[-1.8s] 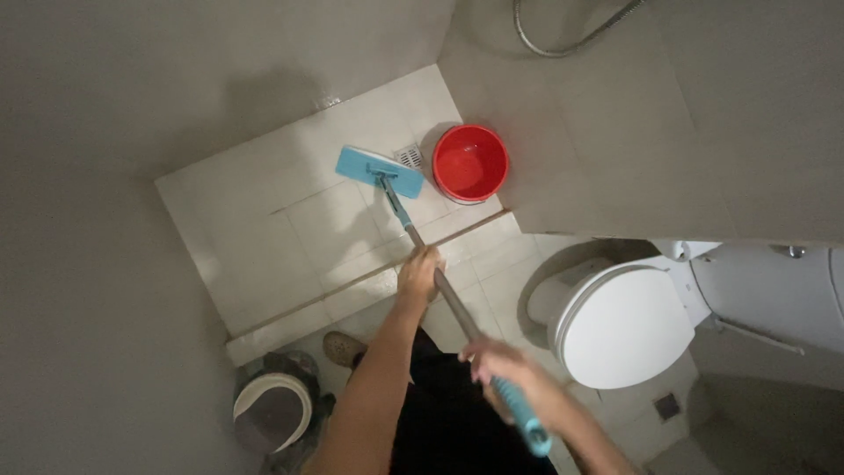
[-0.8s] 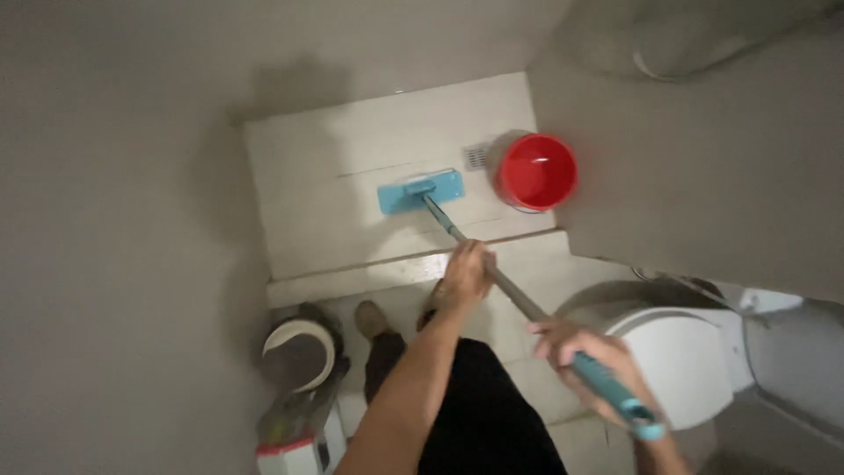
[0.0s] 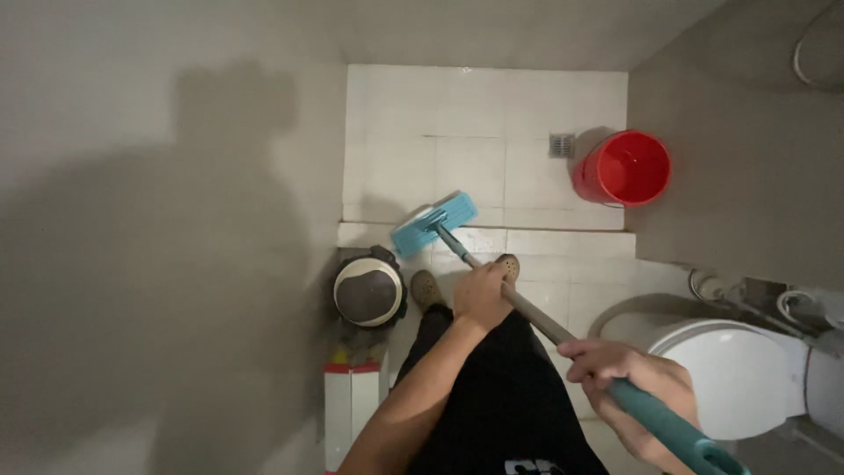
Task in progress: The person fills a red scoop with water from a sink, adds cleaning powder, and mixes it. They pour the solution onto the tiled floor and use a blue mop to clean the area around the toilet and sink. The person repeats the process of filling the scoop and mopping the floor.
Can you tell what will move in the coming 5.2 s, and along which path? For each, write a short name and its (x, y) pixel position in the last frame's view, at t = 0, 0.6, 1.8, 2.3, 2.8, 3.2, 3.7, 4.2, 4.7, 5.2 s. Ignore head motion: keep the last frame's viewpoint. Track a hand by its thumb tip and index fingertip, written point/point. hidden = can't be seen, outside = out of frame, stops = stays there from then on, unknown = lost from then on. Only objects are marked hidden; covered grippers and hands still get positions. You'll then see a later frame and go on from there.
blue flat mop: (522, 306) (458, 305) (583, 355) (571, 330) (583, 309) (594, 336) (654, 355) (624, 346) (604, 362) (703, 363)
left hand: (507, 286)/(505, 284) (452, 286)/(447, 285) (555, 336)/(549, 328) (550, 302)/(535, 308) (575, 284)/(572, 280) (582, 311)/(572, 310) (629, 332)/(614, 330) (609, 304)/(602, 305) (587, 343)/(583, 337) (694, 406)/(755, 348)
right hand: (594, 380)/(602, 381) (506, 367)/(522, 360) (675, 425)/(694, 420) (669, 370)/(677, 381) (602, 339)/(621, 324) (612, 392)/(632, 396) (751, 434)/(761, 432) (712, 404)/(733, 395) outside (631, 359)/(654, 341)

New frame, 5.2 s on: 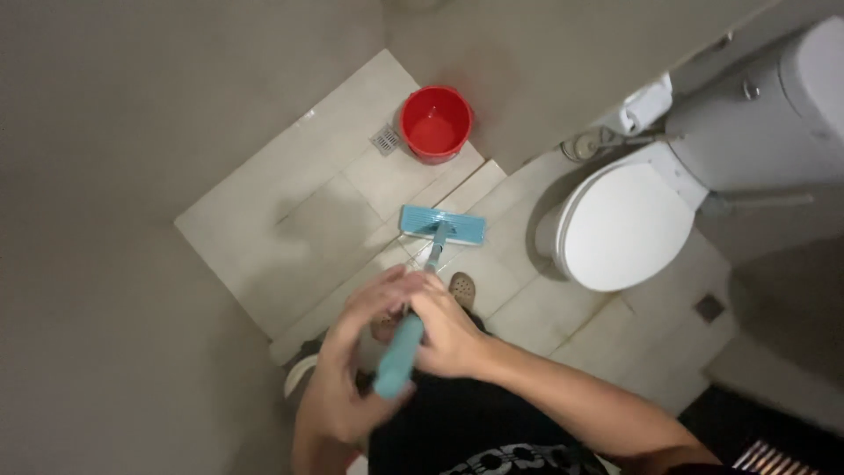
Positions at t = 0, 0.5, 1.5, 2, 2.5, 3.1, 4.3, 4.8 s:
blue flat mop: (417, 306) (399, 274) (441, 268) (444, 298) (457, 290) (394, 320) (581, 243) (685, 160)
left hand: (406, 362)/(404, 284) (361, 334)/(375, 343) (439, 313)/(436, 318) (480, 391)/(451, 402) (487, 368)/(460, 383) (429, 428)/(395, 447) (688, 291)/(699, 248) (827, 164)/(812, 128)
right hand: (390, 337)/(389, 311) (409, 253)/(408, 246) (441, 247)/(441, 248) (434, 283)/(436, 280) (450, 264)/(448, 263) (391, 298)/(391, 295) (534, 239)/(545, 219) (603, 185)/(617, 155)

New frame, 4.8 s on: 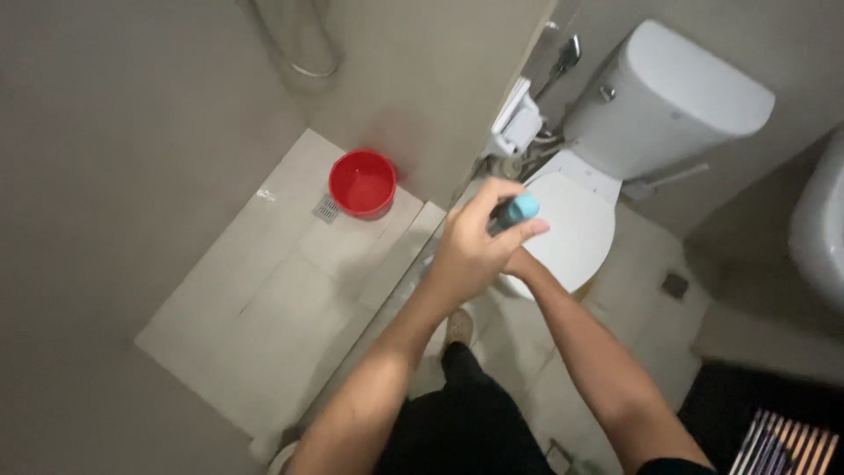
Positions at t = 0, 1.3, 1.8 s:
blue flat mop: (501, 222) (495, 125) (501, 137)
left hand: (542, 224)/(521, 198) (480, 177)/(477, 160) (533, 199)/(528, 184)
right hand: (471, 250)/(473, 221) (496, 128)/(516, 109) (587, 212)/(586, 204)

